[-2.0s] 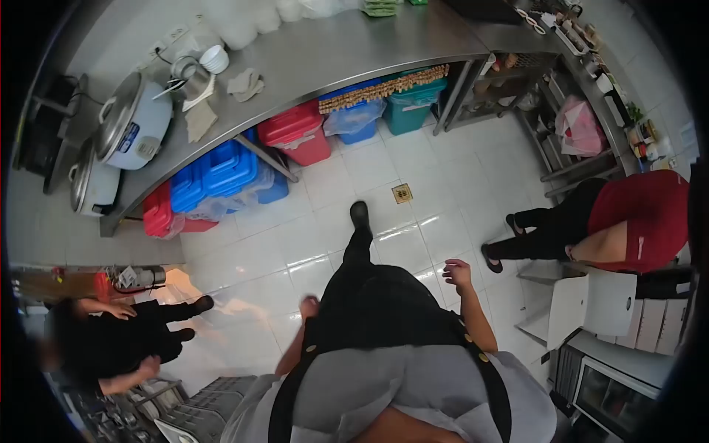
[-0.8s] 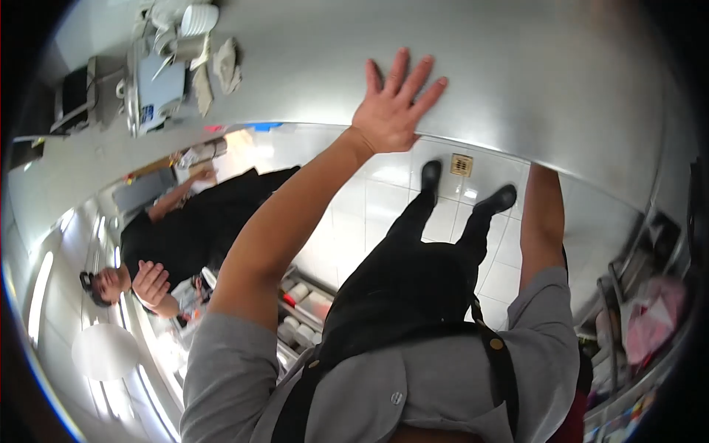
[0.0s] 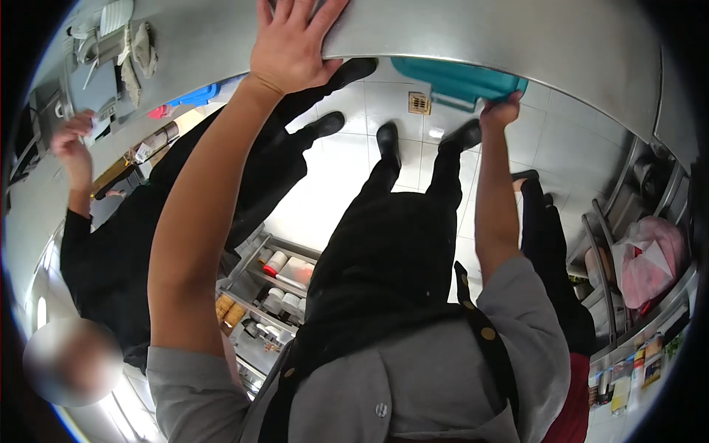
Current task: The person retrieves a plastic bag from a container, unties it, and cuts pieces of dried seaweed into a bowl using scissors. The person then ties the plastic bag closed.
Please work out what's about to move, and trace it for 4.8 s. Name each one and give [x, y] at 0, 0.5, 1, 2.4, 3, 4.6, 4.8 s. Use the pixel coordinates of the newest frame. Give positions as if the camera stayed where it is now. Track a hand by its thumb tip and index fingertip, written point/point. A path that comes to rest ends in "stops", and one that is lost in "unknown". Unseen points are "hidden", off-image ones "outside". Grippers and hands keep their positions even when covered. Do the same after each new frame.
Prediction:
teal plastic bin: [454, 102] [451, 154] [473, 151] [473, 151] [473, 151] hidden hidden
teal bin lid: [460, 75] [462, 104] [457, 113] [368, 45] [389, 57] hidden hidden
left hand: [344, 51]/outside [345, 53]/outside [394, 126]/[391, 122] [308, 63]/[317, 58] [315, 64]/[329, 61] unknown
right hand: [520, 93]/[508, 86] [498, 179]/[494, 179] [499, 179]/[501, 175] [449, 104]/[478, 120] [468, 126]/[504, 128] unknown

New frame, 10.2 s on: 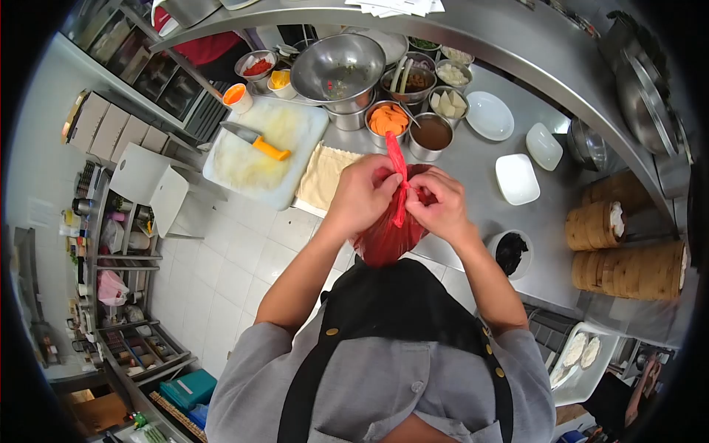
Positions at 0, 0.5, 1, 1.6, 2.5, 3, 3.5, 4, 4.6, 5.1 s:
red plastic bag of seaweed: [393, 221] [390, 217] [399, 220] [398, 223] [409, 221] [420, 223] [418, 223] [436, 229] [433, 238] [487, 222]
left hand: [394, 175]/[394, 173] [390, 186]/[384, 182] [396, 195]/[396, 189] [409, 198]/[409, 198] [422, 210]/[422, 211] [429, 218]/[430, 220] [432, 214]/[434, 216] [438, 239]/[442, 233] [444, 233]/[448, 225] [506, 222]/[506, 218]
right hand: [413, 193]/[416, 185] [407, 187]/[406, 182] [414, 193]/[413, 187] [435, 205]/[434, 199] [442, 220]/[444, 211] [444, 234]/[444, 225] [447, 229]/[452, 220] [476, 243]/[473, 238] [535, 253]/[545, 250] [546, 251]/[553, 244]

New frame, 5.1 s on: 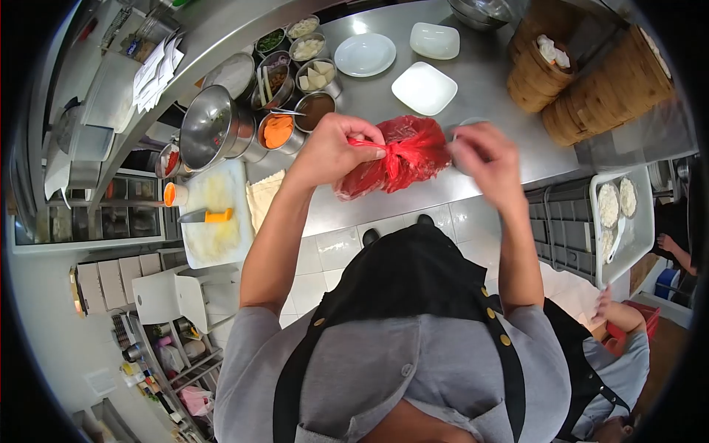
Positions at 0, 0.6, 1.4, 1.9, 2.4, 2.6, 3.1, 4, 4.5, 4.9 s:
red plastic bag of seaweed: [397, 155] [390, 158] [379, 163] [360, 177] stops
white-handled scissors: hidden hidden hidden [160, 156] [169, 148] [172, 145] [178, 139] [242, 248] [377, 267] [325, 269]
left hand: [379, 153]/[378, 148] [383, 144]/[383, 136] [338, 194]/[334, 185] [183, 169]/[185, 168] [179, 120]/[179, 118] [185, 115]/[184, 114] [181, 116]/[181, 115] [266, 245]/[273, 248] [380, 265]/[371, 245] [341, 263]/[342, 244]
right hand: [460, 144]/[465, 131] [432, 137]/[422, 118] [416, 211]/[429, 212] [438, 207]/[437, 191] [445, 245]/[452, 245] [437, 242]/[444, 242] [434, 242]/[439, 241] [472, 251]/[471, 249] [389, 269]/[380, 257] [354, 254]/[337, 238]

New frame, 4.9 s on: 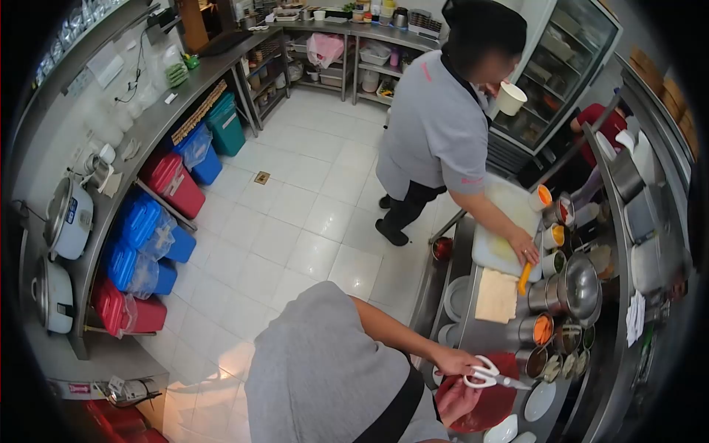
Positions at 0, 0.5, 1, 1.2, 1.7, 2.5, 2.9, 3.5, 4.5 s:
white-handled scissors: [493, 378] hidden hidden hidden [498, 344] [477, 429] outside [500, 433] outside
folded cream cloth: [496, 296] [496, 296] [499, 293] [497, 294] [457, 313] [492, 308] [502, 302] stops
left hand: [474, 374]/[481, 376] [488, 321]/[493, 319] [484, 312]/[487, 308] [484, 311]/[486, 307] [449, 306]/[462, 302] [479, 317]/[495, 313] [508, 337]/[522, 333] [526, 387]/[532, 388] [473, 407]/[483, 398]
right hand: [473, 384]/[483, 372] [498, 343]/[505, 334] [498, 336]/[505, 326] [497, 336]/[505, 325] [478, 349]/[492, 351] [455, 425]/[457, 434] [415, 436]/outside [485, 427]/[488, 434] [475, 442]/outside

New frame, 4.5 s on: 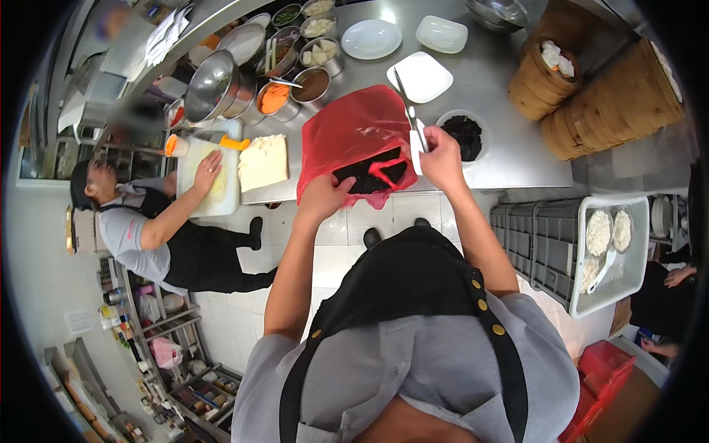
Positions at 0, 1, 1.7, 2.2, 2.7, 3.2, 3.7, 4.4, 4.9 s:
round plastic tub of seaweed: [461, 137] [461, 137] [381, 147] [152, 192] [278, 182] [443, 175] [432, 146] hidden hidden
white-handled scissors: [412, 122] [476, 145] [504, 142] [452, 146] [401, 200] [503, 170] [458, 104] hidden hidden
left hand: [351, 185]/[341, 170] [408, 209]/[413, 184] [370, 188]/[352, 170] [166, 216]/[155, 216] [256, 215]/[249, 210] [411, 197]/[416, 195] [371, 196]/[375, 180] [369, 364]/[369, 365] [307, 363]/[308, 360]
right hand: [413, 145]/[421, 137] [458, 147]/[468, 143] [493, 144]/[501, 147] [441, 147]/[450, 147] [380, 216]/[396, 206] [477, 175]/[486, 180] [459, 128]/[468, 121] [319, 208]/[304, 194] [250, 328]/[238, 320]

